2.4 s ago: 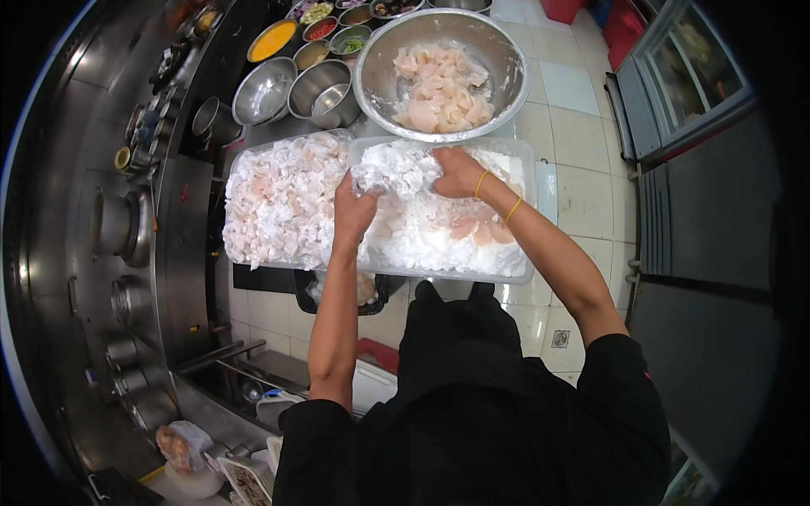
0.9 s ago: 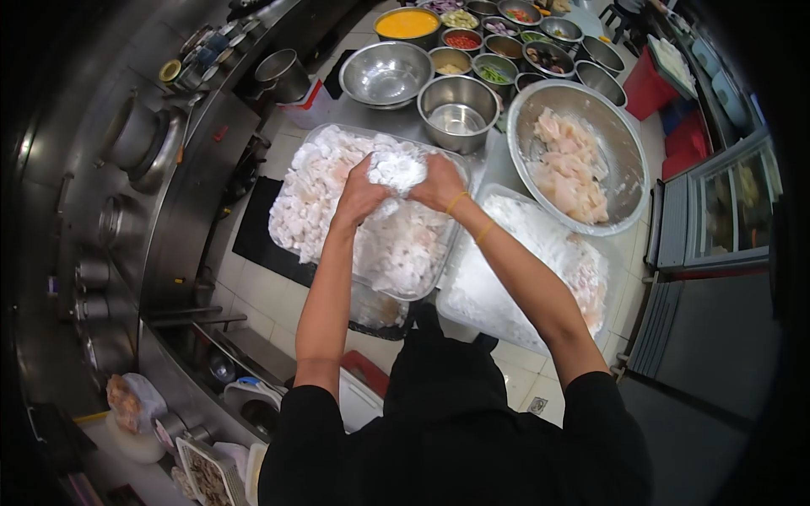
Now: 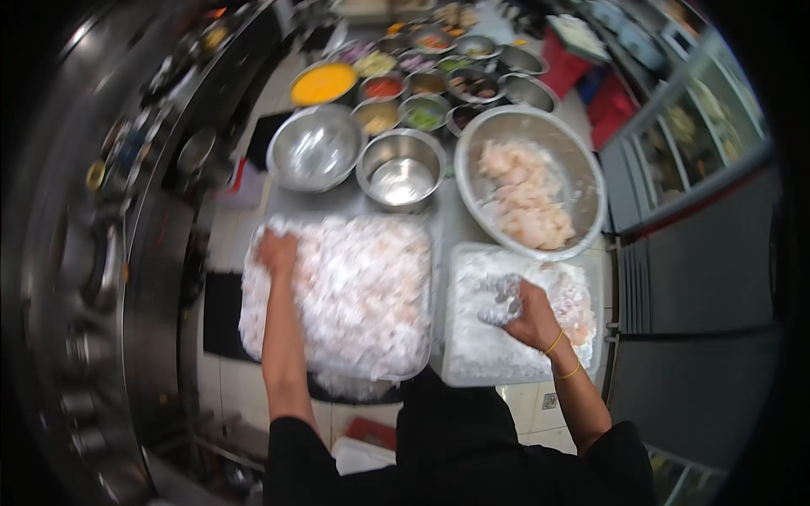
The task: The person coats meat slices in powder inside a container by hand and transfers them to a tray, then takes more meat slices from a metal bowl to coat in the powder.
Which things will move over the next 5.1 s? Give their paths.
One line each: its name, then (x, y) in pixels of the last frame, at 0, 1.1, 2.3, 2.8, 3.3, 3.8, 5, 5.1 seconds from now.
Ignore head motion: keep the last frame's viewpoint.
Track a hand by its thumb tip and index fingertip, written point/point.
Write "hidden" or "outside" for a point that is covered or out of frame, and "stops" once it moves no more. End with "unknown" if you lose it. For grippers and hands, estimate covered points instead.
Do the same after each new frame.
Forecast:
bunch of powder-coated meat slices: (572, 307) (559, 309) (537, 318) (520, 289) (538, 308) (542, 304) (543, 293) (531, 292)
left hand: (288, 236)/(269, 229) (544, 328)/(533, 299) (522, 314)/(515, 288) (515, 306)/(504, 272) (509, 335)/(498, 301) (487, 359)/(506, 325) (502, 304)/(494, 279) (497, 310)/(484, 282)
right hand: (485, 318)/(489, 289) (557, 337)/(575, 283) (557, 353)/(563, 305) (533, 314)/(539, 284) (580, 327)/(581, 299) (573, 354)/(579, 313) (578, 302)/(571, 283) (565, 297)/(563, 271)

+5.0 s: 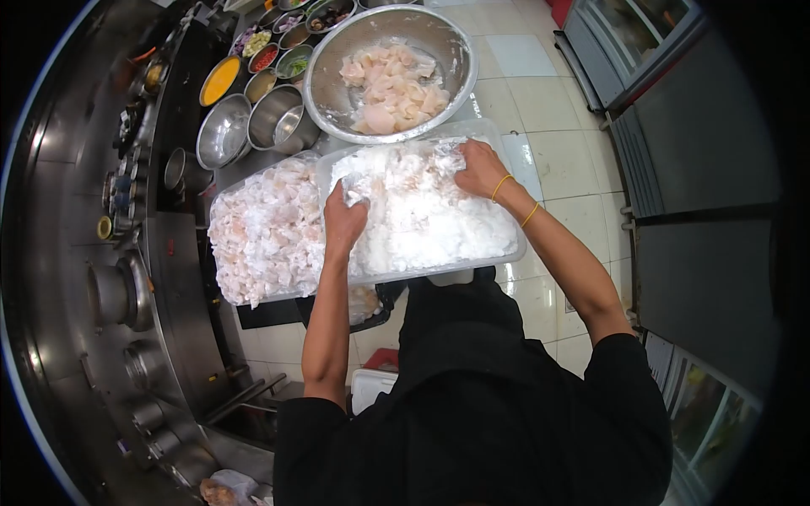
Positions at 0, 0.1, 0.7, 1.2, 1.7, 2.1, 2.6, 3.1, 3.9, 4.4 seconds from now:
bunch of powder-coated meat slices: (415, 175) (407, 178) (394, 177) (428, 180) (396, 180) (403, 178) (402, 184) (397, 173) (414, 180) (397, 169)
left hand: (366, 198)/(357, 178) (366, 206)/(351, 183) (368, 201)/(359, 181) (422, 210)/(396, 171) (374, 205)/(354, 180) (385, 198)/(360, 173) (379, 216)/(354, 181) (382, 195)/(373, 165) (394, 206)/(361, 175) (394, 185)/(378, 159)
right hand: (462, 173)/(455, 155) (455, 173)/(447, 146) (431, 182)/(435, 167) (453, 199)/(443, 154) (444, 177)/(441, 163) (441, 199)/(434, 164) (443, 191)/(436, 152) (427, 178)/(428, 158) (455, 171)/(454, 156) (422, 179)/(416, 153)

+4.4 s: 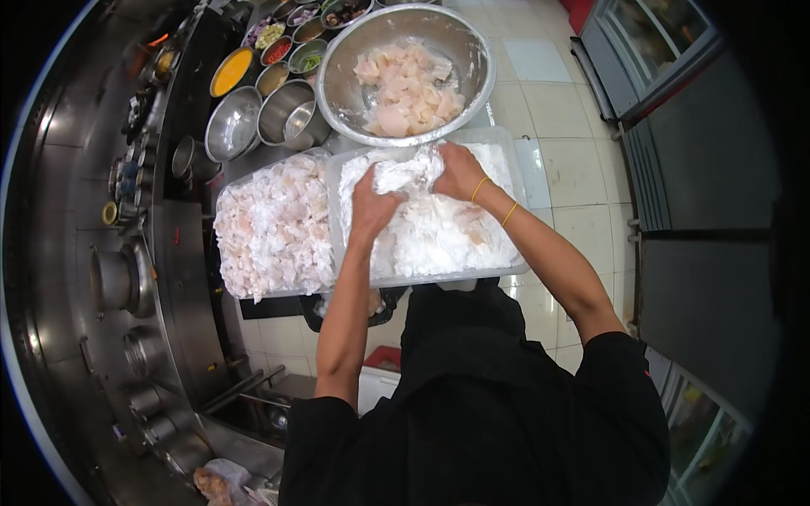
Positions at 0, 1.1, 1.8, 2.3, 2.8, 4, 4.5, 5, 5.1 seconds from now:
bunch of powder-coated meat slices: (408, 172) (309, 225) (309, 239) (309, 239) (309, 239) hidden hidden hidden hidden
small handful of powder-coated meat slices: hidden hidden hidden hidden hidden hidden (427, 173) (451, 186) (443, 177)
left hand: (404, 190)/(390, 162) (305, 255)/(281, 246) (296, 272)/(273, 269) (311, 298)/(291, 288) (282, 293)/(275, 289) (353, 233)/(344, 206) (411, 181)/(411, 161) (437, 203)/(430, 175) (417, 193)/(406, 168)
right hand: (433, 185)/(428, 158) (303, 219)/(299, 206) (382, 217)/(373, 168) (382, 227)/(363, 193) (376, 215)/(368, 194) (470, 246)/(463, 186) (440, 190)/(448, 174) (473, 192)/(471, 176) (475, 180)/(472, 164)

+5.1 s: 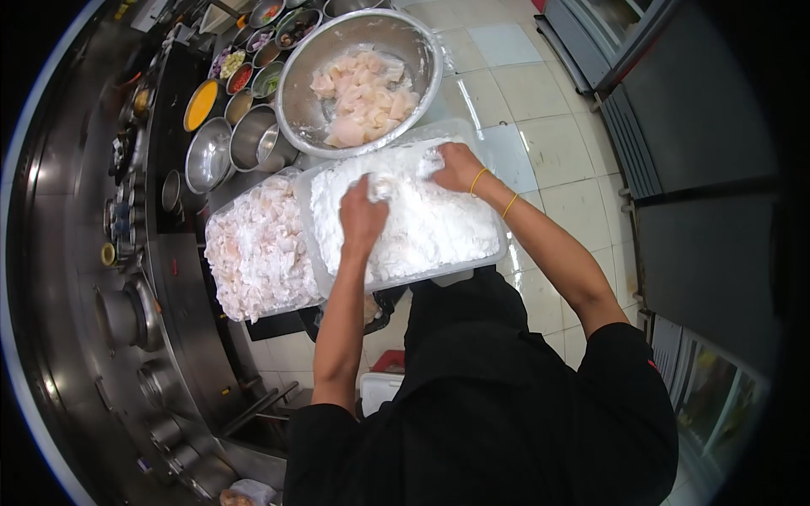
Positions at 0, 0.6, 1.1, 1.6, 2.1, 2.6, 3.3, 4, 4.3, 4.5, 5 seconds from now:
small handful of powder-coated meat slices: (405, 177) (396, 178) (391, 184) (230, 236) (228, 245) hidden hidden hidden hidden hidden hidden
bunch of raw pink meat slices: (364, 100) (364, 100) (364, 100) (364, 100) (364, 100) (364, 100) (362, 103) (365, 106) (359, 102) (346, 90) (347, 168)
left hand: (382, 198)/(369, 175) (370, 207)/(358, 184) (369, 202)/(355, 180) (226, 269)/(217, 267) (223, 278)/(219, 278) (227, 208)/(220, 196) (355, 89)/(342, 79) (352, 93)/(348, 91) (338, 92)/(347, 90) (325, 87)/(337, 83) (342, 181)/(334, 150)
right hand: (437, 175)/(433, 159) (426, 176)/(425, 161) (418, 197)/(406, 169) (238, 235)/(235, 218) (232, 252)/(225, 243) (346, 126)/(358, 94) (373, 118)/(390, 75) (357, 116)/(378, 91) (346, 106)/(355, 85) (334, 99)/(339, 73) (342, 203)/(345, 148)

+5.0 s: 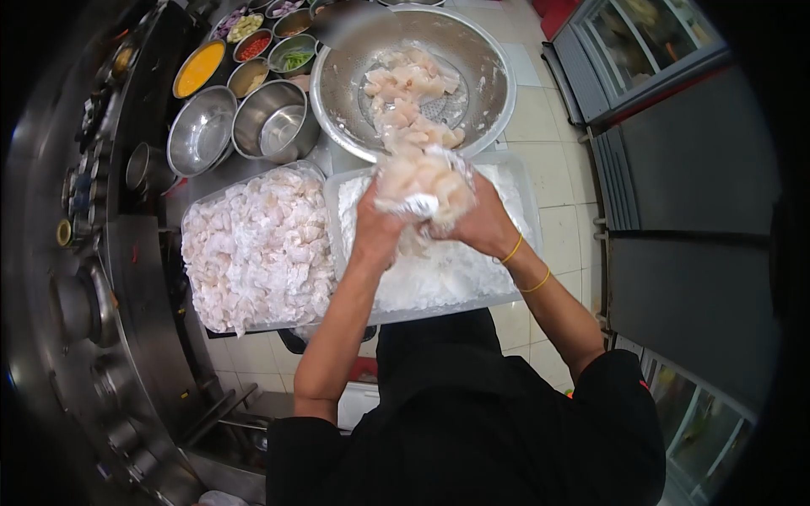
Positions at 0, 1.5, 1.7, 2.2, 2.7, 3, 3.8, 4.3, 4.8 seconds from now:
bunch of raw pink meat slices: (424, 187) (438, 230) (422, 219) (427, 229) (410, 221) (421, 236) (429, 229) (414, 230) (396, 223)
left hand: (427, 205)/(410, 162) (410, 257)/(364, 217) (416, 230)/(381, 191) (394, 254)/(378, 208) (409, 248)/(384, 207) (407, 262)/(383, 220) (418, 259)/(389, 211) (390, 245)/(377, 213) (397, 243)/(365, 216)
right hand: (423, 230)/(429, 165) (479, 230)/(485, 204) (439, 245)/(443, 183) (472, 224)/(464, 193) (427, 244)/(411, 207) (463, 244)/(442, 203) (464, 237)/(445, 204) (454, 227)/(452, 208) (418, 236)/(408, 208)

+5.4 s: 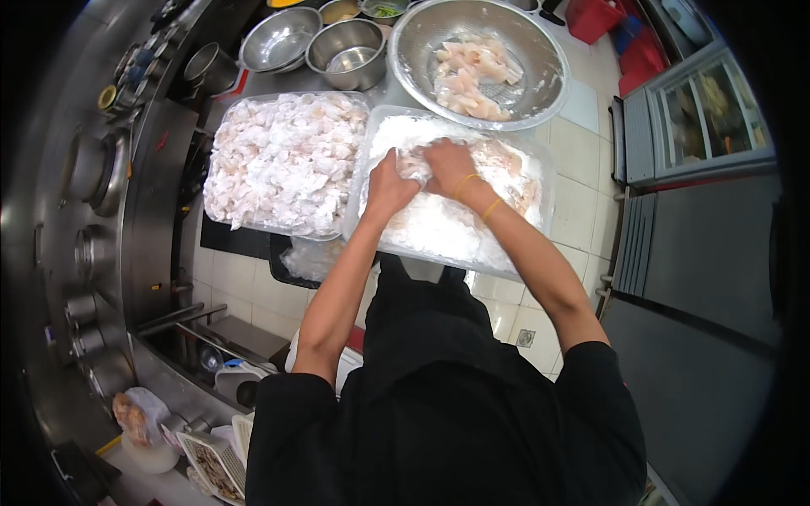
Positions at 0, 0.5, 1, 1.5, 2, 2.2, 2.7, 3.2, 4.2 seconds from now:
bunch of raw pink meat slices: (416, 166) (450, 175) (449, 160) (428, 175) (398, 181) (412, 174) (455, 173) (440, 176) (424, 162)
left hand: (412, 181)/(401, 155) (437, 196)/(417, 152) (434, 171)/(427, 145) (399, 191)/(391, 152) (391, 202)/(381, 163) (413, 194)/(401, 159) (446, 200)/(431, 151) (417, 166)/(408, 158) (396, 168)/(382, 151)
right hand: (429, 186)/(422, 157) (484, 183)/(480, 159) (475, 174)/(477, 154) (455, 204)/(451, 151) (409, 194)/(397, 166) (432, 183)/(432, 168) (474, 201)/(473, 149) (478, 174)/(479, 157) (456, 181)/(446, 150)

